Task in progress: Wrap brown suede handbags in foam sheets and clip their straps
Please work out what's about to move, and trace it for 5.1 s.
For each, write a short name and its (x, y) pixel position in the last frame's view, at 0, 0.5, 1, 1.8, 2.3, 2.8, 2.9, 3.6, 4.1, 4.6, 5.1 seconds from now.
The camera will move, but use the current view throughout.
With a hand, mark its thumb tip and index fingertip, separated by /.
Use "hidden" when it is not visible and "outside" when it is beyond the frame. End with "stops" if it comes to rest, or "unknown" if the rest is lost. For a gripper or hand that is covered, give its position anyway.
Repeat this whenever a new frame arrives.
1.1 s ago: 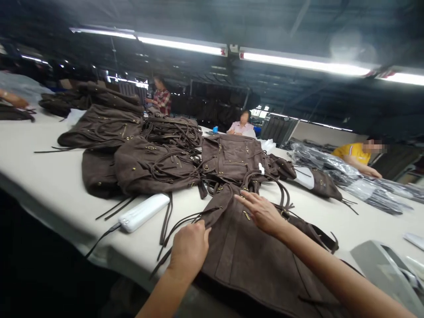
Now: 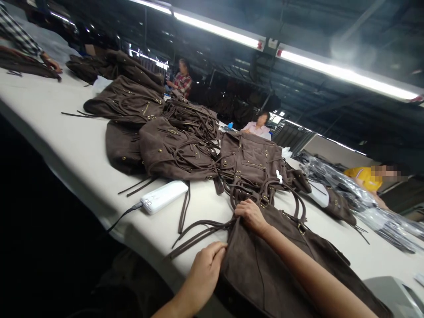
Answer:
brown suede handbag: (288, 269) (290, 279) (294, 271) (289, 276) (282, 275) (279, 277) (281, 276) (279, 273) (278, 272) (281, 266) (293, 270)
left hand: (226, 249)/(234, 255) (237, 259)/(240, 246) (247, 239)/(238, 238) (232, 259)/(234, 256) (221, 266)/(227, 271) (222, 264)/(227, 267) (222, 263)/(227, 267) (223, 263)/(228, 267) (223, 263)/(228, 267) (240, 256)/(229, 248) (230, 236)/(226, 237)
right hand: (239, 215)/(238, 220) (236, 222)/(240, 214) (244, 245)/(243, 254) (229, 234)/(229, 246) (248, 205)/(248, 203) (248, 209)/(247, 210) (249, 207)/(248, 209) (253, 209)/(253, 210) (251, 203)/(252, 205) (260, 198)/(258, 194) outside

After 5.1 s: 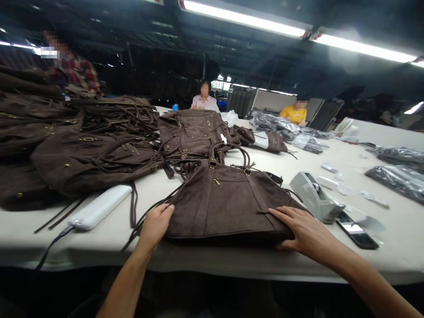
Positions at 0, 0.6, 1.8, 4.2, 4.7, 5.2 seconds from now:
brown suede handbag: (229, 203) (224, 208) (225, 208) (250, 199) (250, 199) (210, 203)
left hand: (176, 206)/(177, 209) (176, 209)/(177, 198) (217, 213)/(217, 199) unknown
right hand: (282, 235)/(268, 210) (293, 250)/(275, 235) (285, 244)/(295, 222) unknown

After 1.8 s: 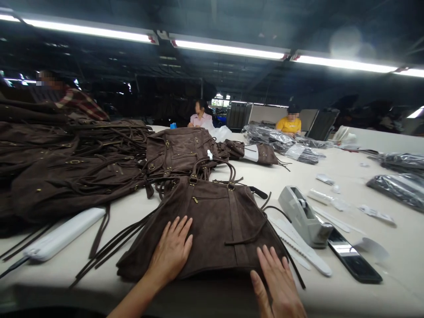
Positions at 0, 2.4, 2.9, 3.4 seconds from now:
brown suede handbag: (209, 230) (238, 218) (238, 218) (194, 225)

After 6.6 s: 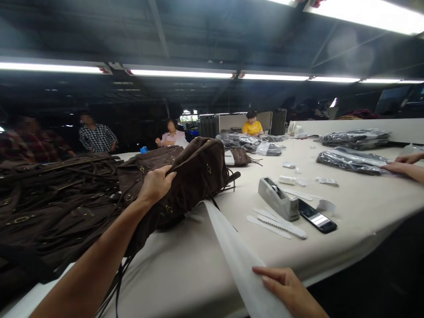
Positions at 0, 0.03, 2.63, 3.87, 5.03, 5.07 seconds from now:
brown suede handbag: (185, 181) (187, 181) (207, 227) (201, 236) (203, 239) (203, 239)
white foam sheet strip: (238, 261) (238, 259) (237, 302) (227, 244) (214, 240) (213, 240)
left hand: (175, 173)/(175, 168) (176, 173)/(176, 168) (211, 244)/(224, 232) (200, 271)/(212, 261) unknown
right hand: (264, 276)/(253, 270) (257, 270)/(247, 264) (233, 260)/(230, 264) (230, 241)/(243, 249) (219, 237)/(230, 245) (218, 238)/(229, 244)

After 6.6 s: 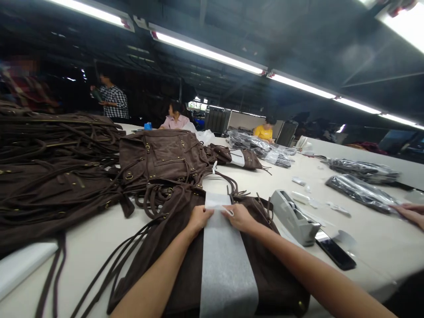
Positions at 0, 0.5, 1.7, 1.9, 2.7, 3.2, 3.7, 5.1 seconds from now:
left hand: (217, 212)/(215, 214) (221, 213)/(217, 213) (221, 211)/(216, 212) (220, 208)/(215, 211) (218, 206)/(214, 210) (217, 204)/(214, 210) (213, 211)/(210, 217) (217, 220)/(228, 213)
right hand: (223, 212)/(223, 215) (227, 228)/(216, 218) (226, 222)/(220, 218) (224, 232)/(217, 228) (224, 240)/(220, 234) (227, 231)/(227, 231) (226, 215)/(225, 219) (226, 204)/(229, 212)

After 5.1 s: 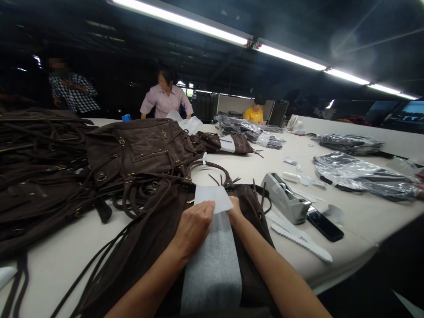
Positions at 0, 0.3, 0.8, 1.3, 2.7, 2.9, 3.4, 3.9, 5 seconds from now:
white foam sheet strip: (215, 246) (216, 247) (216, 249) (214, 252) (212, 230) (214, 230) (211, 238) (212, 249) (211, 252)
piece of clear tape: hidden hidden hidden hidden (298, 190) (308, 193) (315, 217) (216, 240) (220, 248)
left hand: (204, 214)/(216, 204) (209, 226)/(217, 220) (207, 234)/(218, 221) (205, 236)/(216, 227) (212, 231)/(213, 230) (213, 232)/(214, 230) (213, 231)/(214, 231) (209, 234)/(214, 231) (209, 234)/(213, 231)
right hand: (214, 195)/(218, 203) (218, 193)/(222, 203) (222, 195)/(224, 203) (221, 236)/(220, 234) (301, 190)/(303, 194) (314, 196)/(316, 203) (319, 217)/(318, 223) (220, 229)/(222, 232) (230, 259)/(241, 258)

